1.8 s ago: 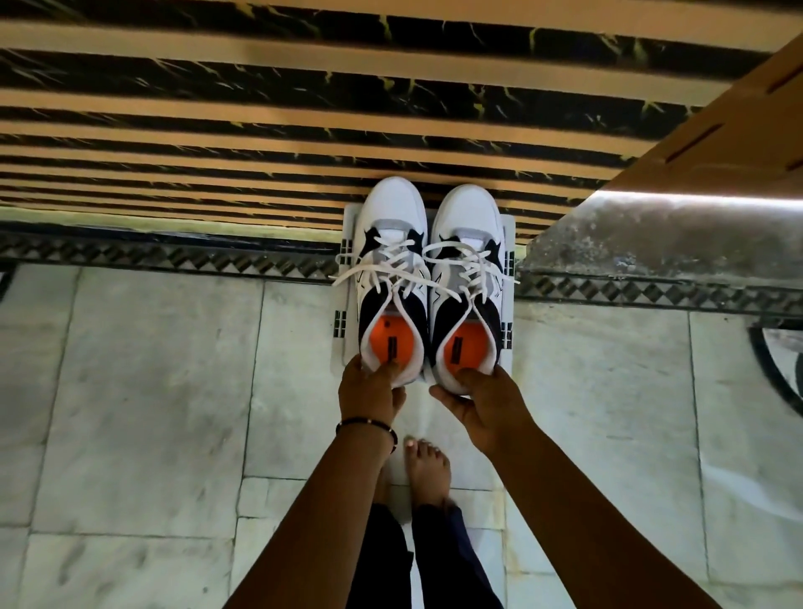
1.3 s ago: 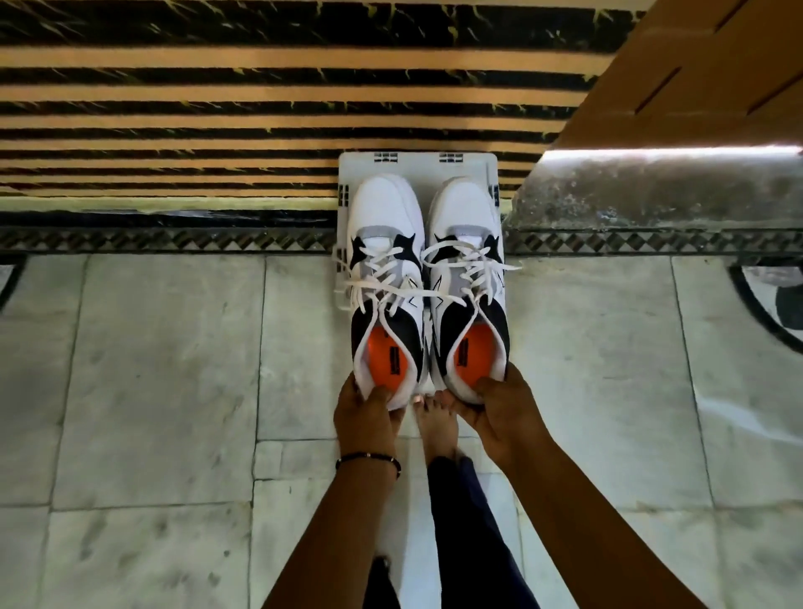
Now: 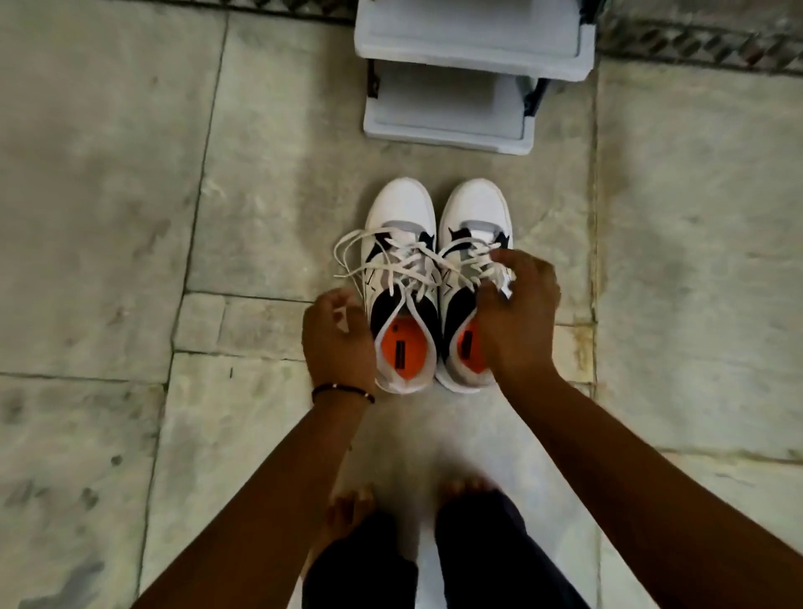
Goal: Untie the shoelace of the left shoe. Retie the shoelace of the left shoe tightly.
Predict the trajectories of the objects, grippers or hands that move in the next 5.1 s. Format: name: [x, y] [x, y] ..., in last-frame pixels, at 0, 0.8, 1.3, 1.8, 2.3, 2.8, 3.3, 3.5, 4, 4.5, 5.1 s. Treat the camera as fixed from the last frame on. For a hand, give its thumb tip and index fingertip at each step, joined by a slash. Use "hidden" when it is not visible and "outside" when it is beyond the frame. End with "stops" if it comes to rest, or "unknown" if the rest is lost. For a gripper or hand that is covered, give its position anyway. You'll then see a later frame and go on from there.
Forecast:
left hand: [351, 301]/[350, 289] [381, 269]/[385, 259] [396, 276]/[399, 250] [400, 232]/[403, 190] [404, 270]/[418, 253] [402, 246]/[422, 256] [411, 257]/[383, 277] [407, 237]/[411, 260] [399, 221]/[409, 209] [313, 206]/[315, 206] [388, 275]/[404, 263]
right hand: [487, 284]/[492, 253] [420, 266]/[415, 268] [412, 262]/[412, 266] [412, 251]/[392, 234] [409, 254]/[425, 246] [409, 240]/[421, 245] [405, 254]/[400, 252] [403, 238]/[399, 237] [415, 226]/[406, 227] [453, 250]/[442, 252] [415, 274]/[412, 270]

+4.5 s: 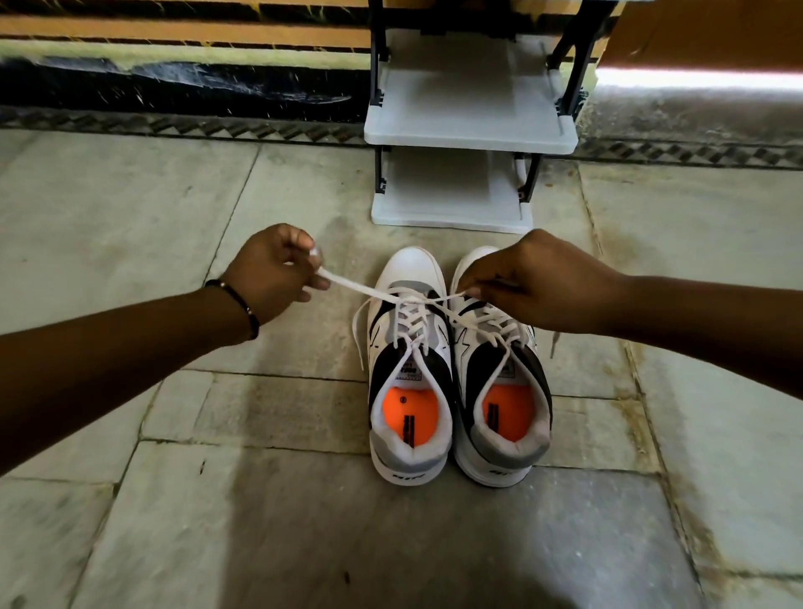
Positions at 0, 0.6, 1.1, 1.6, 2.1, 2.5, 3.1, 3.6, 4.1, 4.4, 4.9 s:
left hand: [318, 252]/[319, 246] [396, 328]/[415, 318] [410, 327]/[410, 327] [394, 324]/[398, 323] [348, 341]/[347, 356] [342, 335]/[338, 352] [370, 291]/[384, 293] [400, 318]/[416, 300] [409, 323]/[414, 314] [406, 315]/[403, 311] [404, 312]/[394, 310]
right hand: [469, 283]/[457, 291] [427, 326]/[423, 325] [424, 308]/[426, 313] [432, 313]/[429, 318] [460, 348]/[446, 356] [474, 346]/[459, 350] [431, 284]/[428, 304] [418, 309]/[392, 301] [417, 324]/[409, 317] [422, 314]/[408, 318] [414, 314]/[421, 315]

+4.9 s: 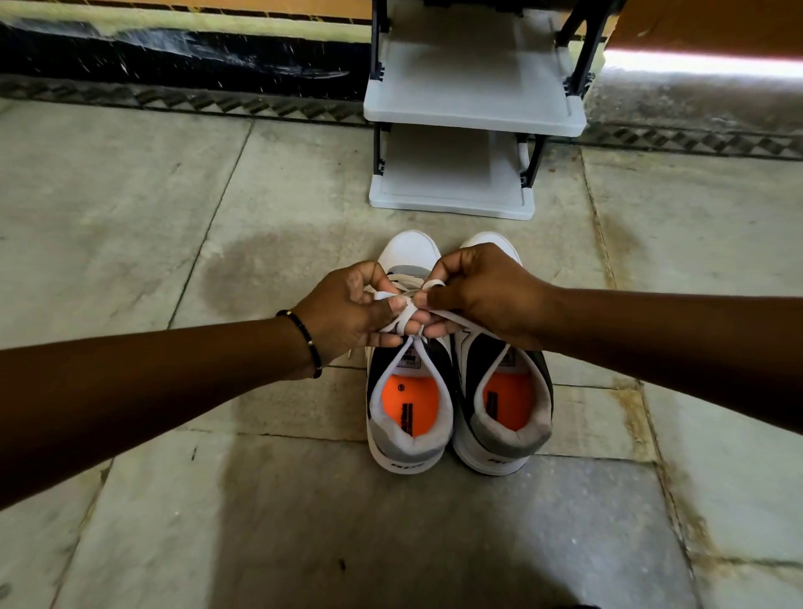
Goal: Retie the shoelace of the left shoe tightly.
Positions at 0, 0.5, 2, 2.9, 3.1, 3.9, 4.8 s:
left hand: [405, 297]/[395, 295] [409, 309]/[414, 290] [405, 303]/[418, 298] [339, 299]/[353, 305] [335, 300]/[354, 303] [364, 314]/[391, 300] [378, 320]/[388, 309]
right hand: [414, 300]/[423, 301] [418, 307]/[413, 305] [412, 309]/[419, 294] [462, 382]/[480, 379] [460, 382]/[484, 380] [445, 330]/[441, 335] [429, 361]/[464, 380]

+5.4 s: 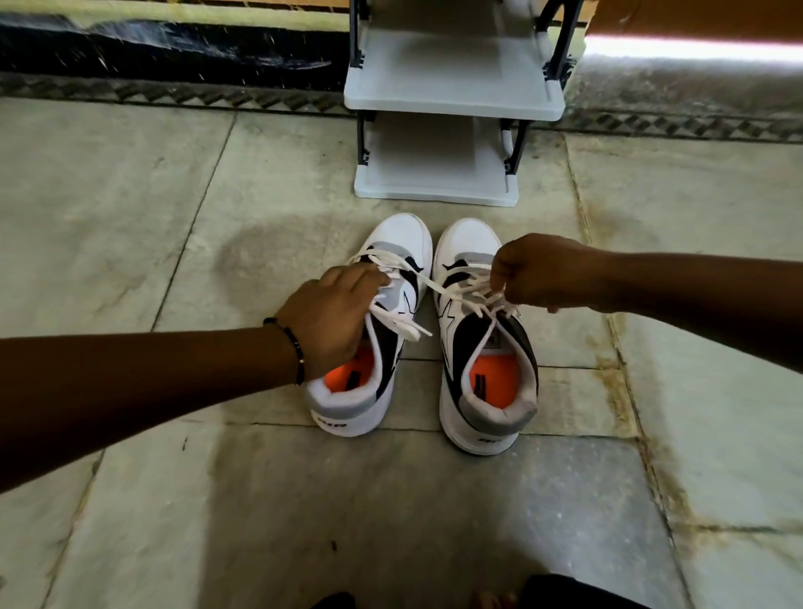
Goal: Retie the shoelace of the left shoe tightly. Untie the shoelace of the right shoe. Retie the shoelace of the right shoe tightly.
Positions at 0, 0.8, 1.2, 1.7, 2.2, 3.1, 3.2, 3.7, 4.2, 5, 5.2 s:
left hand: [356, 317]/[384, 275] [433, 335]/[445, 302] [451, 304]/[492, 242] [503, 298]/[515, 304] [500, 317]/[477, 313] [500, 288]/[514, 290] [501, 283]/[506, 285] [461, 226]/[438, 252] [409, 274]/[392, 244] [442, 310]/[444, 325] [430, 303]/[456, 319]
right hand: [503, 288]/[492, 294] [501, 288]/[486, 273] [461, 300]/[464, 310] [489, 210]/[499, 258] [483, 208]/[510, 271] [486, 216]/[534, 275] [488, 210]/[537, 263] [539, 210]/[542, 250] [576, 292]/[596, 282] [552, 336]/[548, 338] [557, 322]/[549, 324]

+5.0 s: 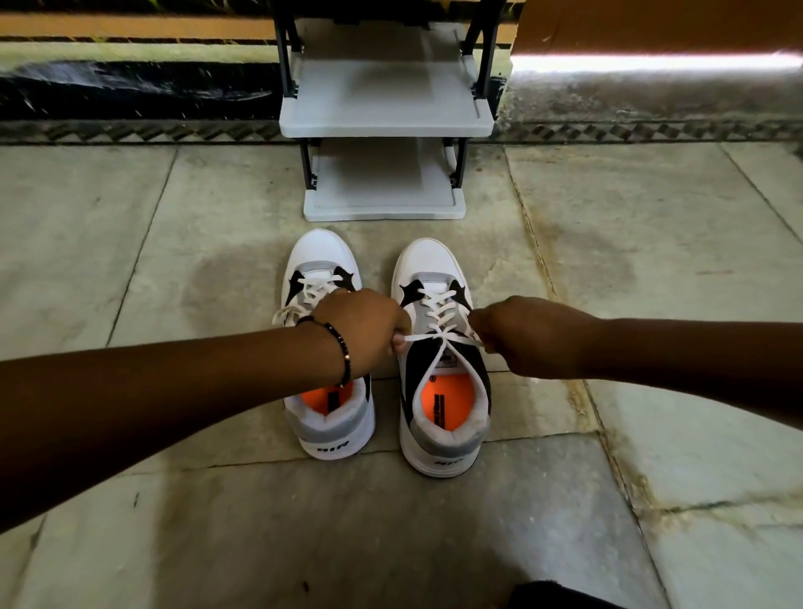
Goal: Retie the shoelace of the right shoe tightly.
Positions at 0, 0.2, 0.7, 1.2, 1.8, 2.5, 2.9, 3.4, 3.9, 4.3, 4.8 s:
left hand: [392, 329]/[396, 343] [380, 323]/[408, 336] [408, 325]/[422, 337] [430, 306]/[458, 291] [433, 305]/[452, 287] [450, 311]/[443, 305] [446, 302]/[439, 303] [448, 306]/[441, 309] [449, 312]/[441, 309] [444, 301]/[441, 296] [442, 306]/[445, 304]
right hand: [503, 343]/[497, 345] [506, 328]/[497, 331] [487, 321]/[487, 337] [454, 294]/[434, 290] [452, 308]/[444, 293] [462, 316]/[442, 311] [454, 301]/[459, 301] [452, 334]/[435, 295] [454, 316]/[437, 315] [453, 307]/[451, 308] [460, 304]/[445, 303]

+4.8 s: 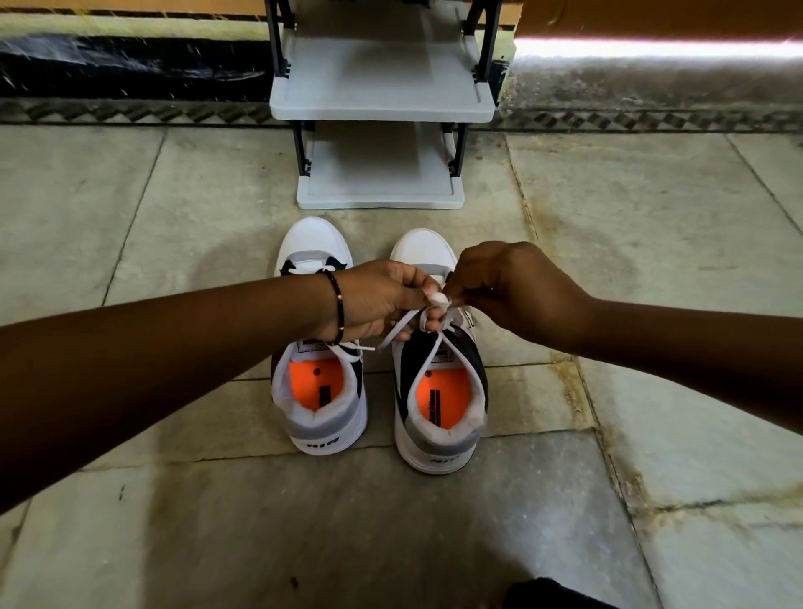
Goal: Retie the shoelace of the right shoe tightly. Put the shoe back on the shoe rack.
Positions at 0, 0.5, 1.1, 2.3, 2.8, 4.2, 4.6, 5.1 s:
white and black sneaker: [317, 335] [317, 335] [317, 335] [317, 335] [317, 335] [332, 322] [319, 283] hidden
white and black sneaker: [437, 349] [437, 349] [437, 349] [437, 349] [437, 349] [409, 305] [410, 272] hidden
left hand: [437, 299]/[440, 297] [436, 317]/[438, 295] [418, 290]/[433, 286] [369, 293]/[375, 301] [354, 291]/[343, 246] [328, 397]/[301, 330] [294, 292]/[309, 308] unknown
right hand: [456, 297]/[440, 297] [444, 307]/[436, 305] [422, 310]/[456, 305] [497, 375]/[504, 377] [493, 341]/[519, 364] [428, 342]/[439, 285] [435, 304]/[445, 264] unknown

